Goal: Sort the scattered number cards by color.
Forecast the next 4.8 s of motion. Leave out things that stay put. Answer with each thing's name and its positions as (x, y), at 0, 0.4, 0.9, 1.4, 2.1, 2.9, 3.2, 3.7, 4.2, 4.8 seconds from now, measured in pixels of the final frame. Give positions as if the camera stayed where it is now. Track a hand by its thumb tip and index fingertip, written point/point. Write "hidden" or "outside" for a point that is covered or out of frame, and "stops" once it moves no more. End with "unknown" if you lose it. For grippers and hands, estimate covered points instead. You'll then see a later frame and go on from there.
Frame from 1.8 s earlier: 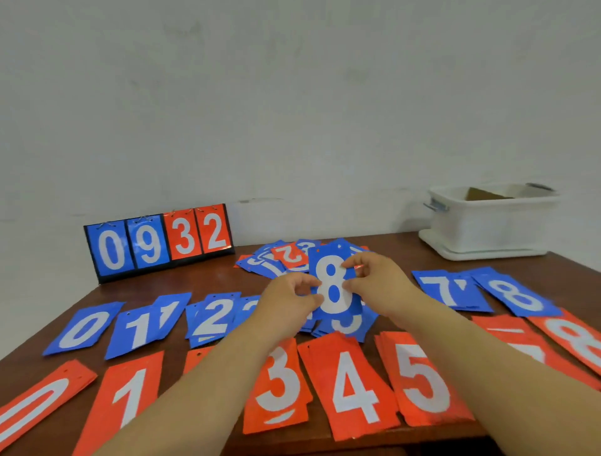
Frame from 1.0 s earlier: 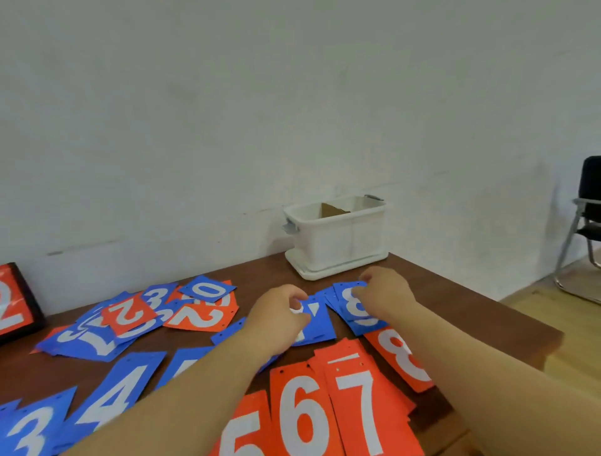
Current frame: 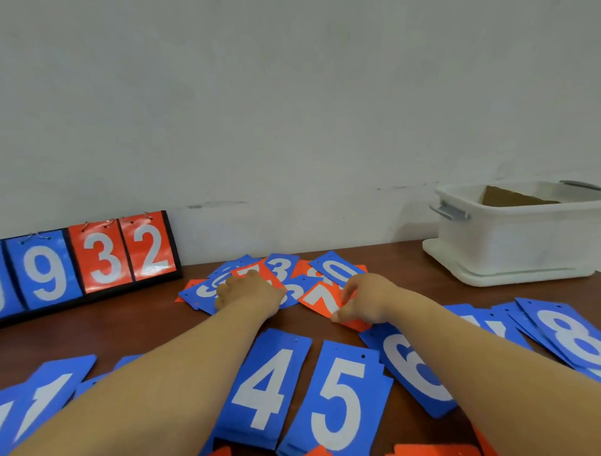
red 2 card: (257, 275) (266, 272) (288, 259) (276, 225) outside outside outside outside outside outside
red 2 card: (331, 303) (336, 301) (336, 278) (338, 248) hidden outside hidden outside hidden hidden
left hand: (283, 289)/(250, 281) (277, 293)/(247, 286) (264, 280)/(273, 266) (246, 252)/(272, 232) unknown
right hand: (330, 316)/(341, 299) (331, 316)/(343, 301) (352, 272)/(342, 259) (351, 257)/(352, 245) outside outside outside outside outside (321, 371)/(324, 330)

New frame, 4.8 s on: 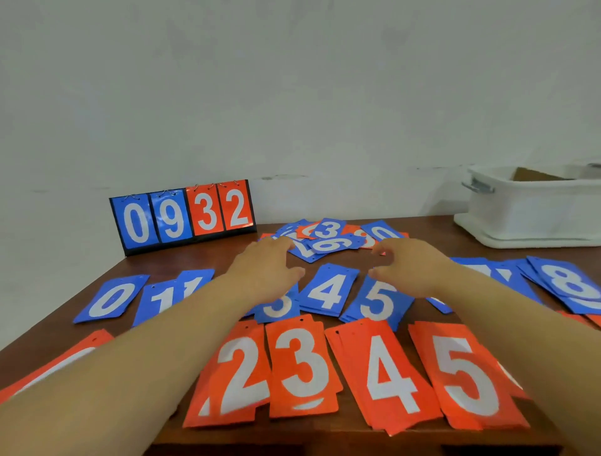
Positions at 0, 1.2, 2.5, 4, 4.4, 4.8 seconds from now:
blue 0 card: (382, 232) (385, 204) (136, 284) (122, 300) stops
blue 6 card: (332, 244) (321, 214) (36, 322) (435, 268) (444, 288) (440, 290)
left hand: (304, 267)/(293, 244) (302, 205)/(314, 203) (14, 342)/(8, 318) (419, 284)/(419, 269) (434, 293)/(422, 260) (380, 281)/(364, 256)
right hand: (370, 272)/(372, 254) (403, 215)/(401, 203) (144, 284)/(143, 281) (466, 274)/(456, 260) (470, 278)/(468, 265) (442, 274)/(447, 260)

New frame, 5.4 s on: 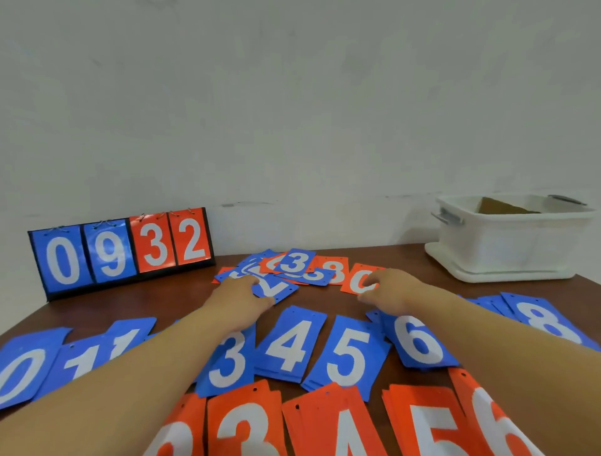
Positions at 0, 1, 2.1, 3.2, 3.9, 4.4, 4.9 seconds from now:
red 0 card: (362, 280) (377, 285) (340, 260) (354, 429) outside outside outside
blue 7 card: (271, 288) hidden (254, 273) outside outside outside outside
left hand: (275, 297)/(258, 278) (292, 295)/(258, 267) (265, 276)/(255, 268) outside outside outside outside
right hand: (358, 294)/(364, 281) (352, 289)/(383, 274) (340, 267)/(335, 250) outside outside outside outside

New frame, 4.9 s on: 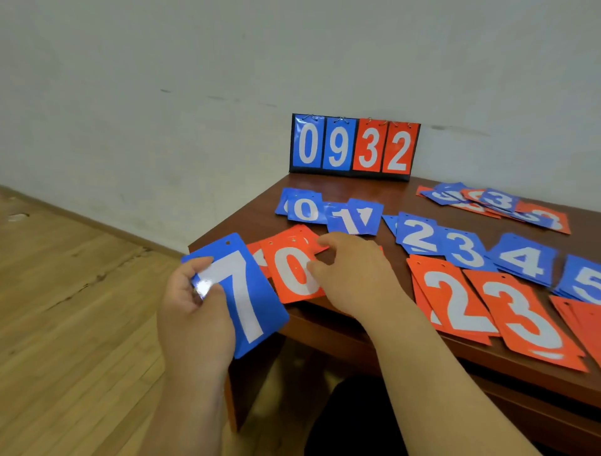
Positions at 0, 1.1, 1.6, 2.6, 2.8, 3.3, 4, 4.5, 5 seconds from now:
red 0 card: (294, 270) hidden hidden (281, 248) stops
blue 7 card: (237, 293) outside outside hidden hidden hidden hidden outside outside
blue 6 card: (443, 196) (443, 196) (443, 196) (443, 196) (443, 196) (446, 194) (491, 158) (551, 148) (586, 189)
blue 3 card: (535, 218) (535, 218) (535, 218) (535, 218) (535, 218) (525, 218) (592, 187) outside outside
left hand: (212, 291)/(213, 259) outside outside (503, 225)/(480, 205) (475, 206)/(455, 194) (451, 204)/(434, 191) (470, 160)/(488, 143) (534, 135)/(559, 109) outside
right hand: (312, 258)/(316, 236) outside outside outside (562, 214)/(563, 212) (528, 222)/(538, 211) outside outside outside

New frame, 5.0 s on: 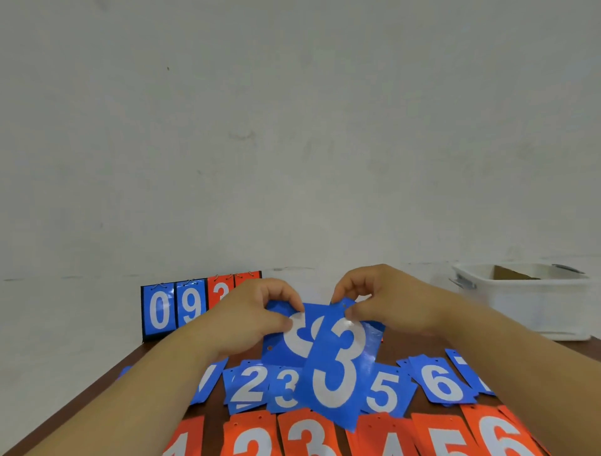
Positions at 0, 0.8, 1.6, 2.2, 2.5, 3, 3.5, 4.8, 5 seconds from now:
blue 6 card: (300, 334) (233, 362) (336, 353) (432, 379) stops
blue 3 card: (340, 362) (308, 378) (291, 385) stops
blue 3 card: (336, 320) (336, 320) (336, 320) (336, 320) (336, 320) (341, 321) (346, 322) (332, 296) (307, 319)
red 8 card: (364, 325) (364, 325) (364, 325) (364, 325) (364, 325) (366, 330) (378, 335) (384, 310) (383, 334)
left hand: (289, 321)/(302, 311) (206, 354)/(219, 334) (307, 347)/(311, 327) (363, 364)/(362, 353) (338, 351)/(333, 338) (346, 326)/(337, 317) (344, 328)/(338, 324) (322, 306)/(329, 288) (302, 341)/(303, 310)
right hand: (349, 310)/(336, 304) (316, 332)/(297, 338) (352, 347)/(342, 339) (459, 366)/(459, 358) (407, 347)/(406, 337) (367, 336)/(366, 332) (375, 333)/(391, 324) (391, 317)/(381, 303) (393, 351)/(387, 321)

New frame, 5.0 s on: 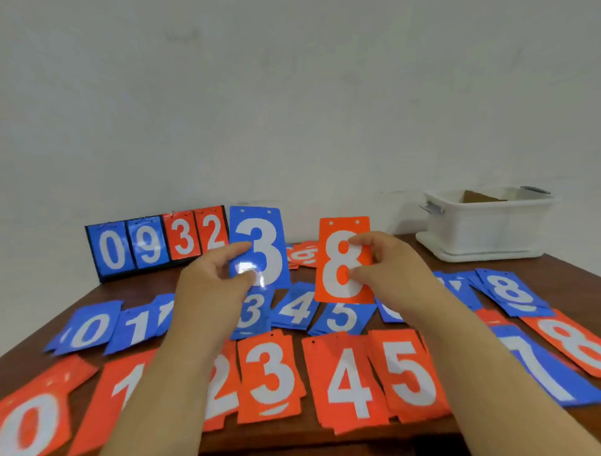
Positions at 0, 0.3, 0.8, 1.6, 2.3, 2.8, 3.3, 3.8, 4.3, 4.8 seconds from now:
blue 7 card: (537, 365) (537, 365) (537, 365) (537, 365) (528, 361) (546, 365) (491, 283) (450, 289) stops
blue 3 card: (258, 248) (191, 350) (217, 301) (255, 310) stops
red 8 card: (345, 260) (324, 358) (296, 337) (394, 343) (479, 347) (469, 348) (454, 333) (486, 331) (592, 347) (582, 346)
left hand: (252, 271)/(251, 238) (187, 378)/(185, 341) (200, 320)/(210, 289) (369, 342)/(378, 324) (456, 349)/(462, 336) (446, 348)/(450, 334) (434, 335)/(437, 320) (461, 339)/(466, 321) (445, 323)/(438, 307) (288, 278)/(276, 262)
right hand: (350, 276)/(346, 246) (329, 370)/(330, 327) (307, 346)/(304, 310) (404, 350)/(398, 318) (548, 373)/(565, 354) (582, 380)/(596, 365) (542, 297)/(525, 284) (494, 331)/(487, 312) (592, 338)/(597, 311) (347, 275)/(350, 260)

